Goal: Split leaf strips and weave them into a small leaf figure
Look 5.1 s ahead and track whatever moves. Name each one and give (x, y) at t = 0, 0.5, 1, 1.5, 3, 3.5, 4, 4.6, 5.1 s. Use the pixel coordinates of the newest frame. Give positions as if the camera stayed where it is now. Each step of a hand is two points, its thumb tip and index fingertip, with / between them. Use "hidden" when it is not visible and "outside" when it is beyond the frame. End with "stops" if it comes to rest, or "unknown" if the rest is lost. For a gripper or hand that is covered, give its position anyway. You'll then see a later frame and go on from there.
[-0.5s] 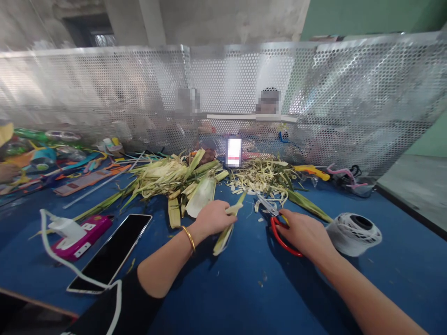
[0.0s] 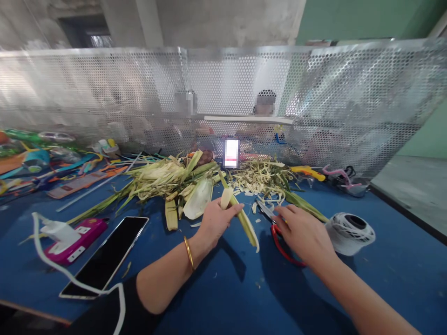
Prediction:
narrow pale husk strip: (226, 200) (235, 205) (227, 199) (226, 201) (258, 241) (249, 223) (241, 211) (236, 206) (234, 206)
long pale green husk leaf: (242, 216) (243, 227) (237, 221) (245, 215) (247, 211) (258, 203) (266, 197) (259, 204) (255, 205)
left hand: (244, 205)/(234, 211) (252, 217)/(239, 219) (241, 207)/(232, 212) (241, 203)/(237, 210) (247, 219)/(254, 221) (265, 231)/(251, 221) (259, 218)/(256, 230) (251, 212)/(248, 223) (249, 214)/(247, 223)
right hand: (273, 220)/(272, 217) (275, 210)/(276, 217) (282, 237)/(285, 243) (255, 230)/(255, 223) (272, 209)/(266, 213) (259, 221)/(264, 228) (267, 212)/(268, 219) (265, 215)/(265, 219) (263, 220)/(262, 216)

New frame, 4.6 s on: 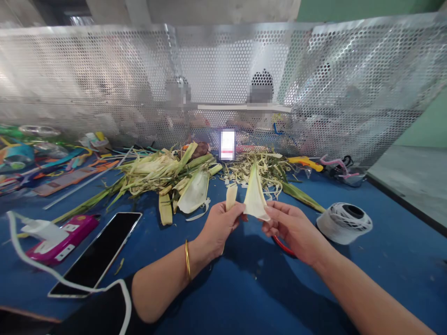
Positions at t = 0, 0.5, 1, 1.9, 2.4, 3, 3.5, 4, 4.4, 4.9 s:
narrow pale husk strip: (231, 199) (229, 200) (235, 204) (234, 205) (230, 201) (219, 191) (208, 226) (243, 211) (228, 207) hidden
long pale green husk leaf: (255, 196) (251, 198) (251, 211) (250, 212) (267, 208) (299, 186) (291, 186) (271, 204) (280, 199) (269, 210)
torn green-edged husk piece: hidden hidden hidden hidden hidden (243, 199) (214, 178) (227, 199) (233, 195) hidden
left hand: (247, 205)/(244, 216) (244, 207)/(242, 216) (249, 215)/(245, 225) (248, 220)/(245, 223) (239, 216)/(239, 212) (234, 203)/(233, 211) (213, 184)/(220, 191) (263, 216)/(255, 235) (235, 216)/(223, 216) unknown
right hand: (261, 207)/(262, 212) (259, 213)/(258, 209) (251, 223)/(252, 227) (254, 220)/(255, 225) (270, 205)/(274, 209) (323, 186)/(322, 180) (305, 191)/(308, 192) (262, 206)/(258, 211) (270, 201)/(270, 203) (260, 210)/(262, 215)

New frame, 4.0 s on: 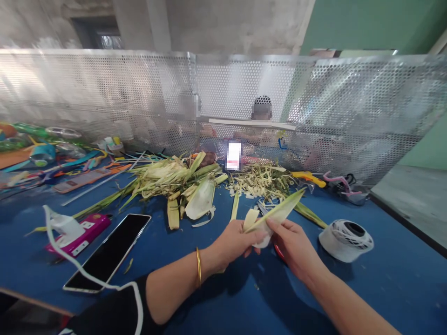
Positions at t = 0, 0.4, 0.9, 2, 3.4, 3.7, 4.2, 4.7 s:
red and yellow scissors: (278, 244) (278, 244) (278, 244) (278, 244) (283, 224) (282, 229) (286, 237) (285, 235)
narrow pale husk strip: (249, 221) (234, 216) hidden (254, 222) (224, 200) (223, 198) (229, 201) (228, 200)
long pale green husk leaf: (276, 216) (284, 211) (273, 221) (246, 230) (224, 228) stops
torn green-edged husk piece: (235, 207) (239, 204) hidden (207, 196) stops
left hand: (269, 226)/(259, 244) (240, 225)/(228, 224) unknown
right hand: (268, 216)/(263, 221) (274, 213)/(274, 215) (265, 220)/(266, 226) (269, 220)/(268, 224) (275, 232)/(269, 213) (270, 238)/(264, 220) (266, 236)/(261, 220) (267, 237)/(263, 234)

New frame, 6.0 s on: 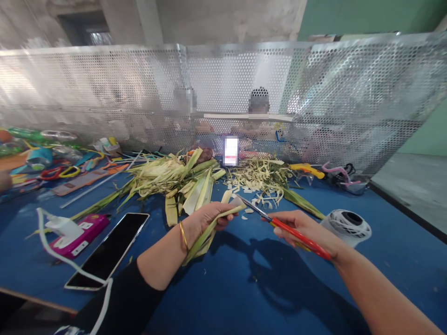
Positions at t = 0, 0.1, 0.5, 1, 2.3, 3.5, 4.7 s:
red and yellow scissors: (284, 226) (284, 226) (280, 218) (270, 210) stops
narrow pale husk strip: (226, 198) (226, 198) (224, 195) (234, 206) (228, 208) stops
long pale green husk leaf: (213, 226) (213, 226) (221, 226) (235, 240) (252, 246) (259, 266) (251, 260)
left hand: (239, 208)/(235, 215) (239, 209)/(235, 216) (240, 208)/(237, 210) (251, 218)/(243, 222) (264, 224)/(255, 227) (258, 220)/(255, 225) (257, 216)/(254, 223)
right hand: (269, 233)/(259, 225) (268, 233)/(260, 226) (271, 220)/(269, 211) (265, 205)/(263, 202) (258, 217)/(259, 216) (252, 219)/(257, 222) (252, 219)/(258, 223)

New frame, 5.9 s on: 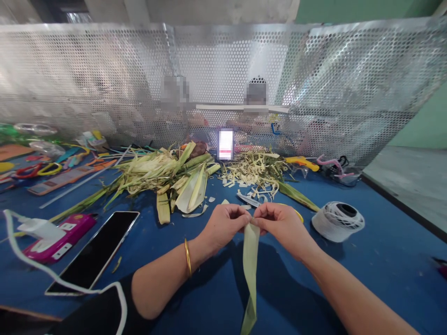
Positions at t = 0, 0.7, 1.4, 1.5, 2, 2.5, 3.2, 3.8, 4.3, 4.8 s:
long pale green husk leaf: (250, 265) (248, 259) (250, 255) (249, 255) (247, 250) (235, 248) (234, 246) (241, 241) (238, 239) (238, 239)
left hand: (252, 218)/(253, 223) (250, 211)/(249, 218) (251, 208)/(246, 218) (251, 209)/(246, 218) (252, 209)/(248, 217) (247, 208)/(245, 217) (244, 205)/(242, 214) (247, 206)/(244, 221) (246, 207)/(242, 219) (242, 205)/(239, 216)
right hand: (247, 219)/(255, 222) (247, 216)/(254, 220) (246, 213)/(253, 221) (246, 212)/(254, 221) (246, 212)/(255, 220) (247, 212)/(255, 221) (240, 217)/(246, 222) (243, 215)/(254, 225) (243, 215)/(251, 222) (238, 220)/(247, 226)

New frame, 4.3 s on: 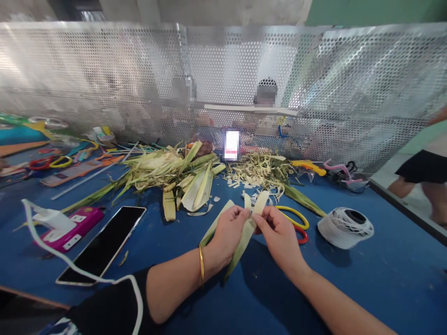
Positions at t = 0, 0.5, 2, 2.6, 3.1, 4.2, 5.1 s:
long pale green husk leaf: (244, 239) (243, 240) (253, 226) (314, 210) (262, 230) (259, 254) (240, 236)
thin split husk strip: hidden hidden hidden (238, 203) (244, 208) hidden (270, 273)
left hand: (253, 208)/(248, 220) (249, 206)/(245, 217) (256, 210)/(252, 219) (243, 200)/(237, 210) (259, 223)/(259, 228) (237, 194)/(242, 197) (248, 214)/(248, 218)
right hand: (250, 216)/(257, 224) (245, 221)/(253, 227) (254, 215)/(259, 224) (312, 212)/(309, 213) (260, 212)/(261, 220) (243, 240)/(246, 241) (260, 210)/(263, 212)

